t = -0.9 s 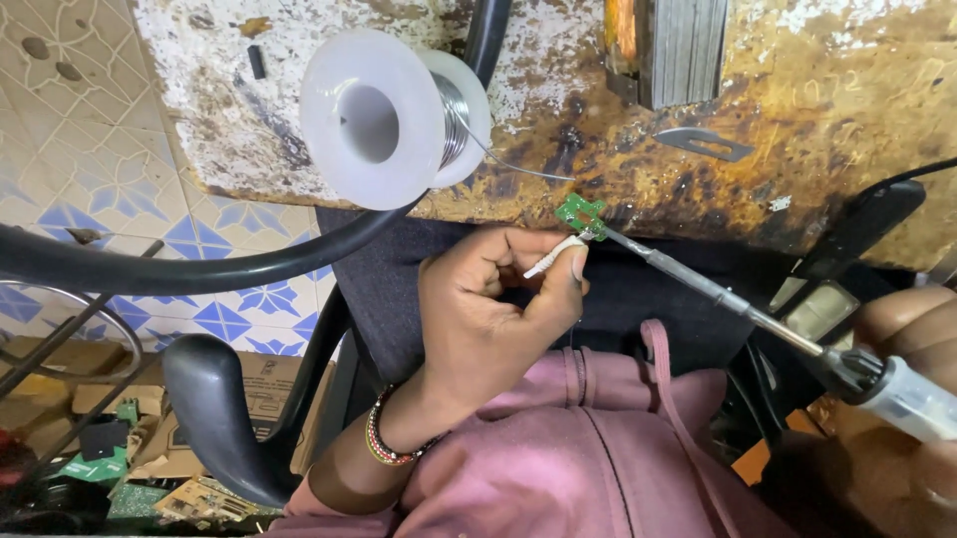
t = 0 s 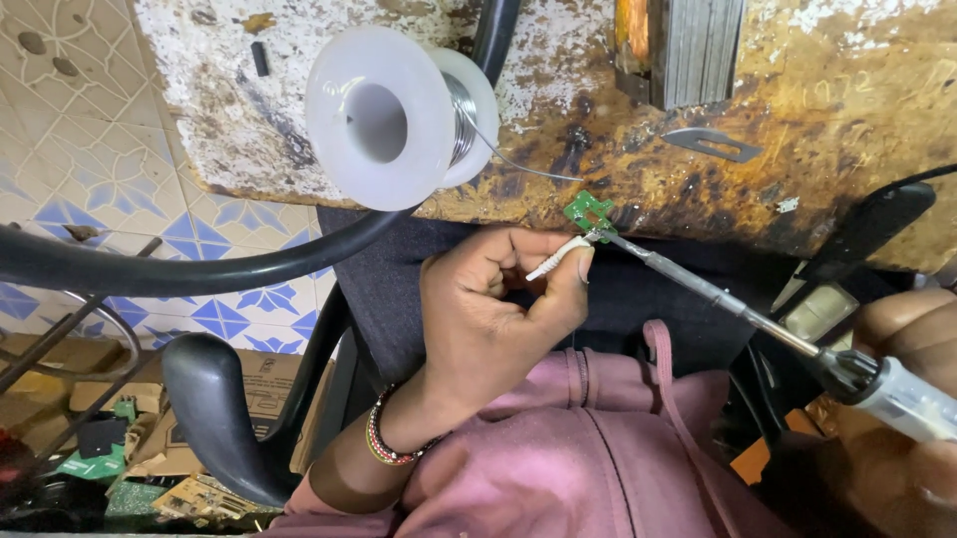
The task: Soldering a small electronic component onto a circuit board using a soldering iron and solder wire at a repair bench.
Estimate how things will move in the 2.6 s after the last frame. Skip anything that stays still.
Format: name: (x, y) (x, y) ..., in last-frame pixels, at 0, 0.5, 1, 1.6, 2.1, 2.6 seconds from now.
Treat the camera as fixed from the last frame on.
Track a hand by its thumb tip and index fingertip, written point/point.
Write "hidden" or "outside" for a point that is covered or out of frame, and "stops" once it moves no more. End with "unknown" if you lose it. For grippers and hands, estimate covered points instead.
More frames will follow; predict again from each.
soldering iron: (801, 345) (802, 345) (806, 345) (805, 346) (811, 343) (880, 331)
right hand: (945, 440)/(864, 379) (944, 443)/(876, 401) (862, 412)/(878, 400) (833, 376)/(875, 334) (870, 399)/(879, 377) (889, 391)/(895, 350)

